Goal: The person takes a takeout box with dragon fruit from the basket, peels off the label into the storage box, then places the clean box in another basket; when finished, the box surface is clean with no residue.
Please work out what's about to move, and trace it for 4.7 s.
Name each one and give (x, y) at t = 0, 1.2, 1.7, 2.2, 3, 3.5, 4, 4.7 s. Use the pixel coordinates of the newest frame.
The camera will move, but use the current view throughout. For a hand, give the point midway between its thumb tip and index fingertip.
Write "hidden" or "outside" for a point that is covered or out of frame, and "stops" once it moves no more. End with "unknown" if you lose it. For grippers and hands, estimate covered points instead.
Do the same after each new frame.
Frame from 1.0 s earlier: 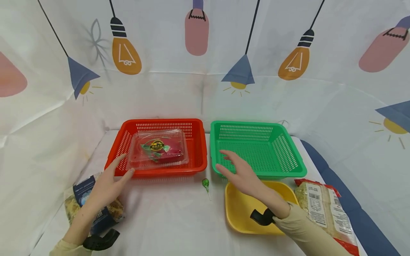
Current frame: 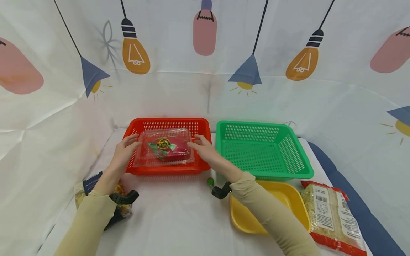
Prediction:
clear plastic takeout box with dragon fruit: (165, 147) (164, 147) (163, 147) (164, 146) (166, 139) (166, 136) (167, 139) (169, 147)
round black and gold label sticker: (163, 144) (162, 145) (162, 144) (162, 143) (164, 136) (165, 133) (166, 136) (168, 142)
right hand: (190, 140) (182, 147) (183, 146) (183, 146) (186, 139) (190, 136) (193, 138) (200, 138)

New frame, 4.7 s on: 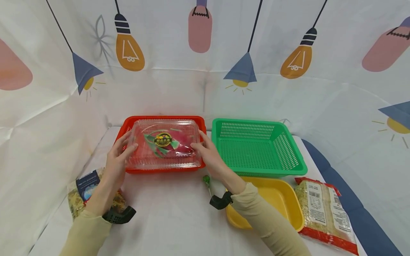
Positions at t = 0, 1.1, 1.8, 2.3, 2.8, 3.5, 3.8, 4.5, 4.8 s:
clear plastic takeout box with dragon fruit: (164, 144) (165, 177) (169, 201) stops
round black and gold label sticker: (163, 139) (165, 173) (168, 199) stops
left hand: (131, 137) (129, 165) (138, 189) (144, 192) stops
right hand: (195, 136) (198, 163) (200, 186) (202, 190) (202, 189) (201, 186) (182, 197) (174, 198) (175, 197)

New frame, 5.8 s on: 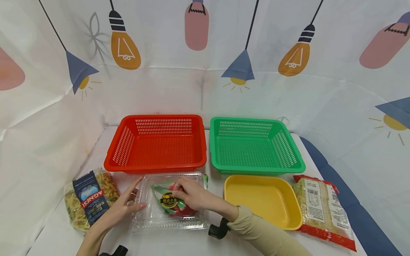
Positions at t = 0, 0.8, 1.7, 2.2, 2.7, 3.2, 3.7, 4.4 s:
round black and gold label sticker: (168, 201) (181, 198) (210, 189) (218, 186) (229, 187) (233, 191) stops
right hand: (173, 198) (184, 194) (212, 190) (220, 189) (232, 189) (236, 193) (237, 196) (233, 197)

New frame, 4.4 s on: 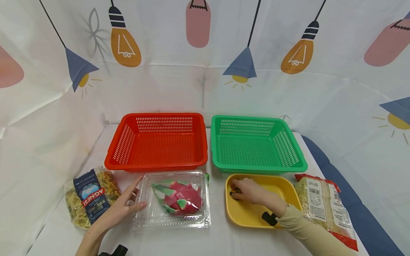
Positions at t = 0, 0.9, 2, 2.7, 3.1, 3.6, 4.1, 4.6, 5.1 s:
clear plastic takeout box with dragon fruit: (172, 199) (172, 200) (172, 200) (172, 200) (172, 200) (173, 200) (180, 196) (195, 186) (212, 173)
left hand: (142, 191) (142, 191) (142, 192) (142, 191) (143, 191) (142, 194) (148, 189) (162, 180) (181, 164)
right hand: (234, 196) (242, 197) (246, 195) (205, 189) (199, 186) (201, 187) (211, 182) (229, 173) (249, 163)

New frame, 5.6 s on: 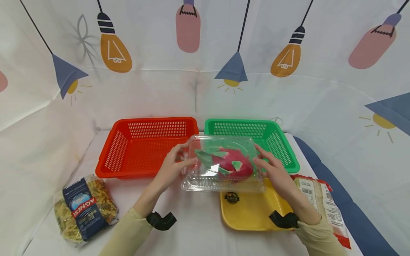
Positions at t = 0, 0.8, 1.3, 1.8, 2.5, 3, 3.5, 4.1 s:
clear plastic takeout box with dragon fruit: (224, 163) (236, 149) (240, 145) (243, 147) stops
left hand: (193, 153) (210, 136) (215, 133) (218, 140) (222, 146) (222, 142) (221, 135) (222, 144)
right hand: (257, 151) (266, 137) (268, 135) (267, 137) (268, 145) (267, 143) stops

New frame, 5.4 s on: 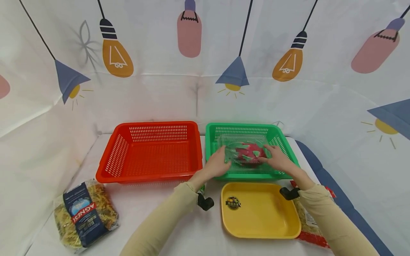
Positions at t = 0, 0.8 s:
left hand: (229, 154) (209, 174)
right hand: (264, 153) (264, 163)

